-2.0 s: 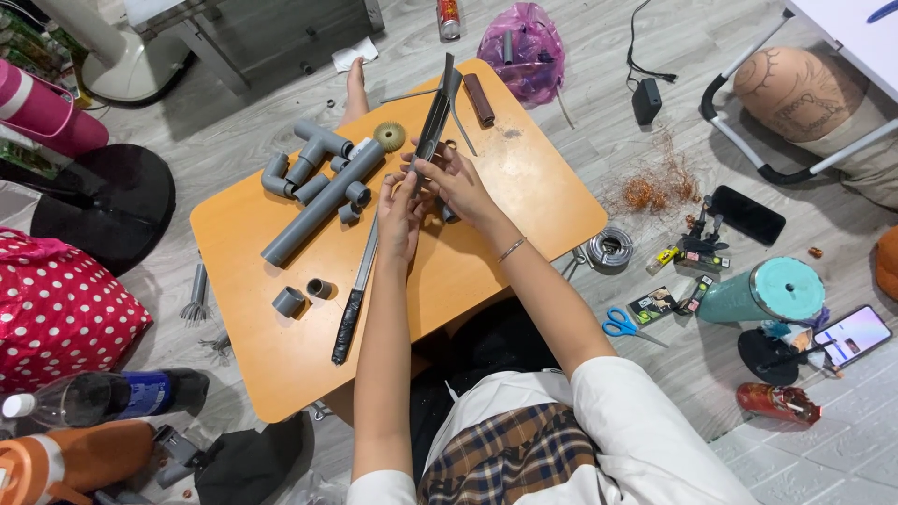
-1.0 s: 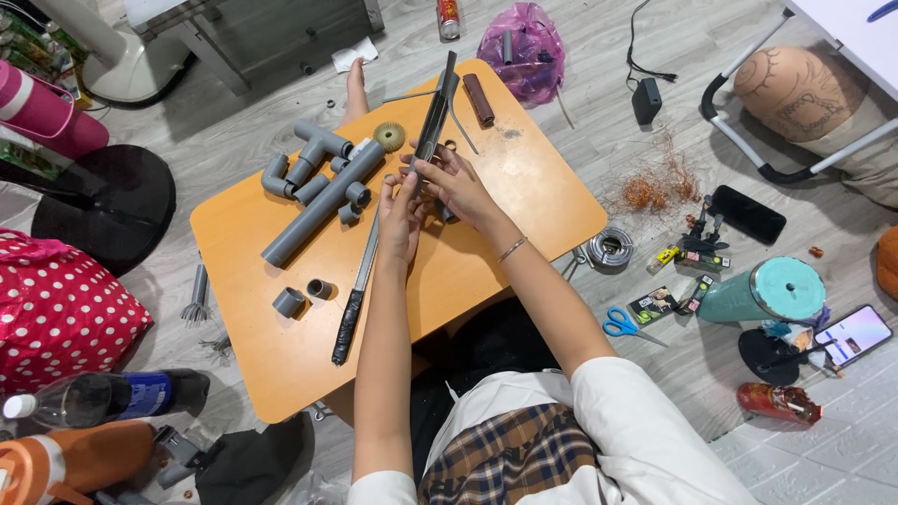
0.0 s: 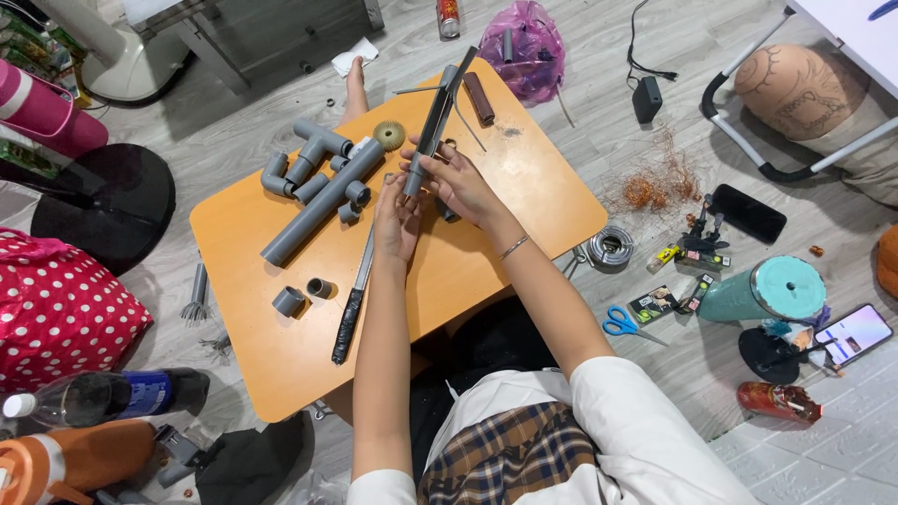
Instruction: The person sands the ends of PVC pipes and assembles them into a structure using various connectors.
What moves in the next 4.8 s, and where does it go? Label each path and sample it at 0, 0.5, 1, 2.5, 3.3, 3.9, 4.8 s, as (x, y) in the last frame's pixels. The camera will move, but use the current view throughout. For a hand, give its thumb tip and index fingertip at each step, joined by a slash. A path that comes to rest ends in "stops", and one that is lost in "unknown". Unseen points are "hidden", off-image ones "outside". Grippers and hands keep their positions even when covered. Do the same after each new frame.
gray PVC pipe with split prongs: (431, 132) (417, 138) (417, 137) (424, 136) (406, 153) stops
left hand: (399, 178)/(400, 175) (391, 181)/(395, 181) (397, 181)/(400, 179) (391, 178)/(407, 164) (418, 186)/(401, 173) (424, 191)/(403, 189) (428, 190)/(409, 193)
right hand: (422, 159)/(413, 135) (406, 175)/(399, 147) (408, 174)/(402, 145) (419, 166)/(423, 134) (412, 183)/(414, 155) (433, 181)/(434, 148) (409, 122)/(402, 94)

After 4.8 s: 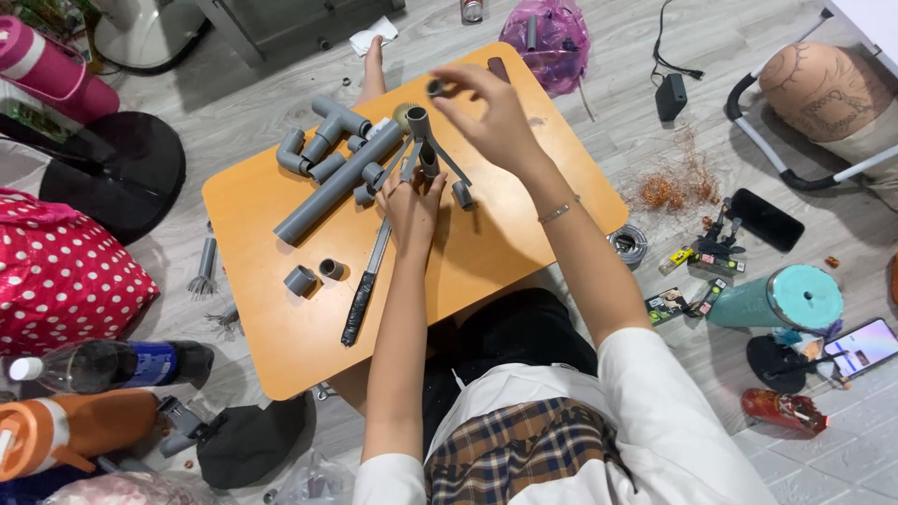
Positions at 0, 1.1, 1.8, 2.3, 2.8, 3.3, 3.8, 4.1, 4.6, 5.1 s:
thin PVC ring: (472, 130) (472, 130) (419, 100) (410, 111) hidden hidden hidden hidden hidden hidden
short narrow gray pipe piece: (463, 195) (463, 195) (463, 195) (463, 195) (463, 195) (463, 196) (437, 85) (420, 99) (416, 115) (417, 115)
right hand: (435, 104)/(430, 75) (466, 104)/(472, 111) (425, 107)/(418, 91) (417, 117)/(402, 94) (437, 95)/(426, 84) (471, 189)/(475, 184) (433, 100)/(433, 62) (423, 114)/(412, 85) (419, 123)/(409, 100) (433, 107)/(421, 84)

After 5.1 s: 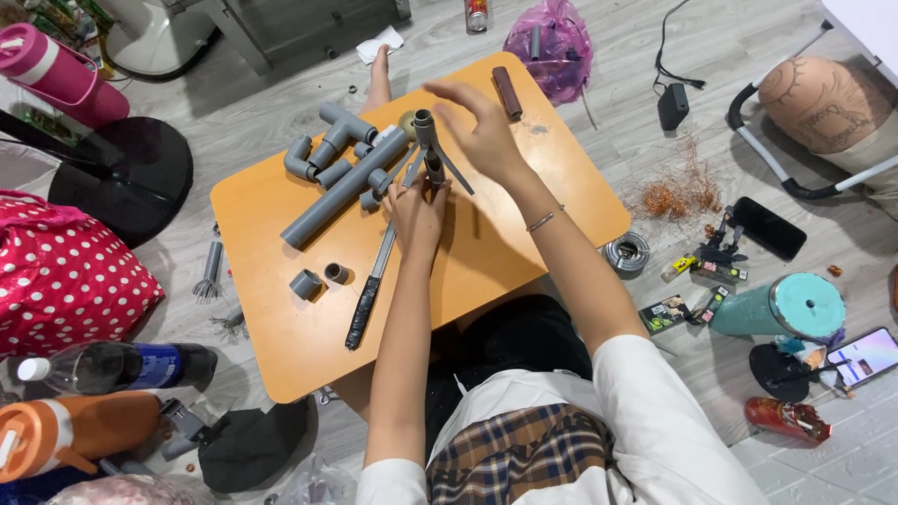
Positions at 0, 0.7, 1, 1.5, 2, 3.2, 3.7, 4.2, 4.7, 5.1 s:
gray PVC pipe with split prongs: (429, 151) (428, 146) (427, 148) (442, 142) (461, 123) (432, 152) stops
short narrow gray pipe piece: (422, 119) (420, 117) (417, 117) (436, 108) (462, 87) (425, 121) hidden hidden hidden hidden
short gray PVC sleeve: (369, 201) (369, 201) (369, 201) (369, 201) hidden hidden (424, 99) (421, 107) (423, 113) (422, 114)
left hand: (450, 182)/(429, 176) (448, 179)/(426, 174) (448, 179)/(425, 174) (447, 185)/(429, 169) (391, 174)/(345, 159) (327, 161)/(324, 150) (433, 117)/(429, 78) (427, 116)/(426, 93) (428, 125)/(428, 106) (426, 126)/(421, 109)
right hand: (438, 111)/(427, 88) (475, 117)/(474, 141) (464, 158)/(448, 130) (437, 175)/(444, 160) (450, 153)/(459, 141) (428, 185)/(435, 171) stops

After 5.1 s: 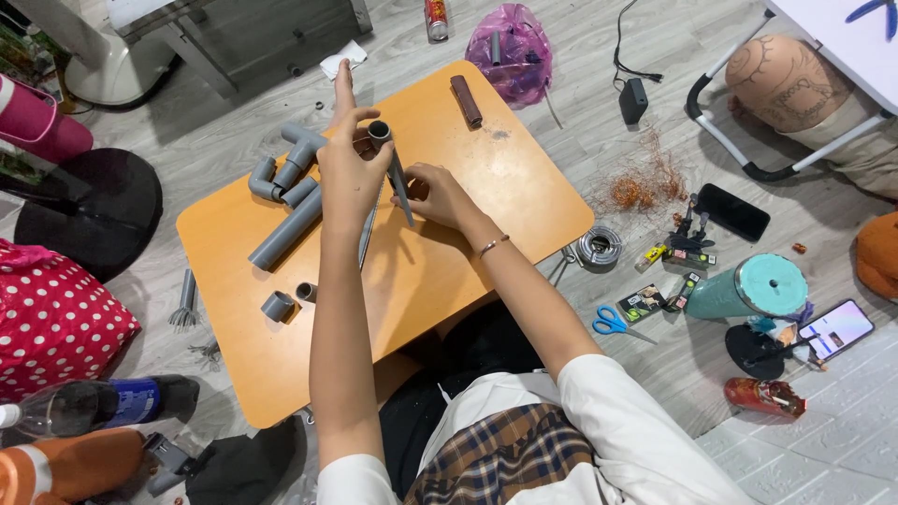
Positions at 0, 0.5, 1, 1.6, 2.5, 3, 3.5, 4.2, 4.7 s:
gray PVC pipe with split prongs: (394, 168) (400, 174) (397, 166) (393, 162) (396, 167) (397, 168) (405, 151) (447, 153) (396, 166)
gray PVC coupling: (319, 198) (319, 198) (319, 198) (336, 198) (381, 122) (387, 132) (390, 121) (431, 114) (379, 132)
wide gray PVC coupling: (278, 306) (278, 306) (278, 306) (278, 306) (278, 306) (278, 306) (278, 306) (286, 235) (372, 109)
left hand: (386, 142)/(379, 126) (393, 148)/(387, 134) (337, 123)/(308, 78) (342, 211)/(337, 187) (386, 138)/(374, 112) (388, 153)/(378, 122) (294, 236)/(282, 204) (306, 256)/(292, 221) (389, 128)/(375, 90)
right hand: (394, 204)/(401, 189) (395, 204)/(400, 191) (394, 200)/(398, 190) (391, 197)/(398, 184) (400, 201)/(404, 191) (395, 197)/(400, 186) (401, 196)/(408, 177) (433, 189)/(443, 177) (399, 206)/(399, 194)

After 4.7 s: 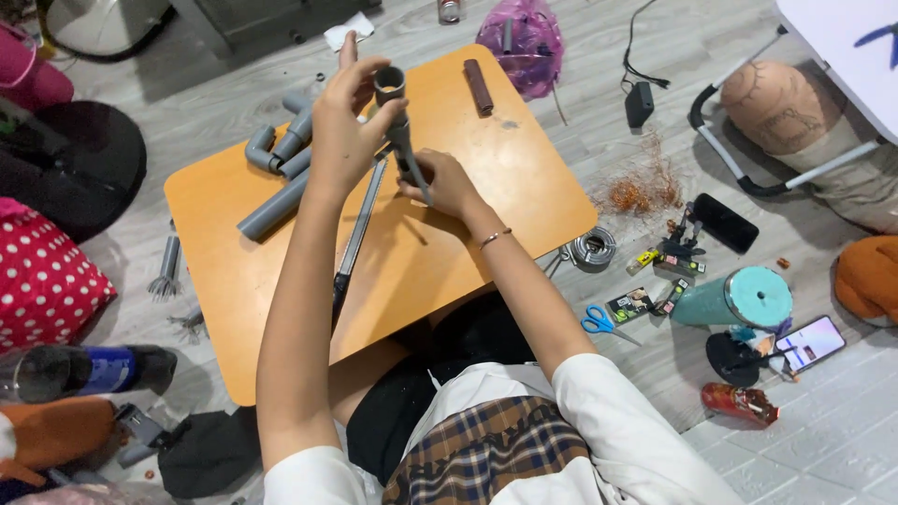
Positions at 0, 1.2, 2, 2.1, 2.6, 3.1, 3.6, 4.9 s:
wide gray PVC coupling: (389, 84) (391, 95) (393, 105) (395, 107) (395, 105) (399, 105) (397, 110) (395, 115)
small gray PVC bushing: hidden hidden hidden hidden hidden hidden (328, 69) (393, 92)
left hand: (401, 106)/(390, 66) (399, 118)/(392, 77) (400, 135)/(388, 82) (400, 137)/(391, 90) (327, 102)/(304, 59) (325, 133)/(325, 122) (331, 79)/(323, 49) (400, 110)/(401, 80)

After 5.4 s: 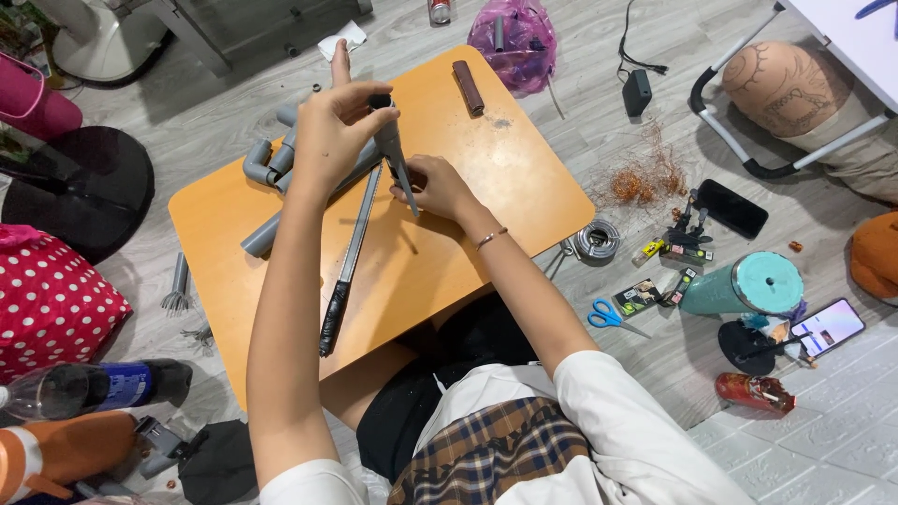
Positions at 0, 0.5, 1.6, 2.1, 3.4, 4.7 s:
gray PVC pipe with split prongs: (394, 154) (393, 155) (392, 156) (411, 195) (406, 218) (408, 223)
wide gray PVC coupling: hidden hidden (381, 115) (406, 159) (400, 183) (402, 191)
small gray PVC bushing: (379, 101) (376, 102) (378, 102) (405, 145) hidden (401, 178)
long gray PVC coupling: (276, 183) (276, 183) (276, 183) (276, 183) (389, 146) (278, 210)
left hand: (395, 117)/(388, 88) (391, 115)/(385, 89) (364, 186)/(370, 175) (322, 175)/(328, 161) (394, 174)/(388, 130) (282, 215)/(261, 209)
right hand: (394, 194)/(400, 187) (393, 194)/(399, 185) (391, 192)/(392, 180) (397, 228)/(421, 223) (399, 248)/(414, 245) (401, 247)/(415, 246)

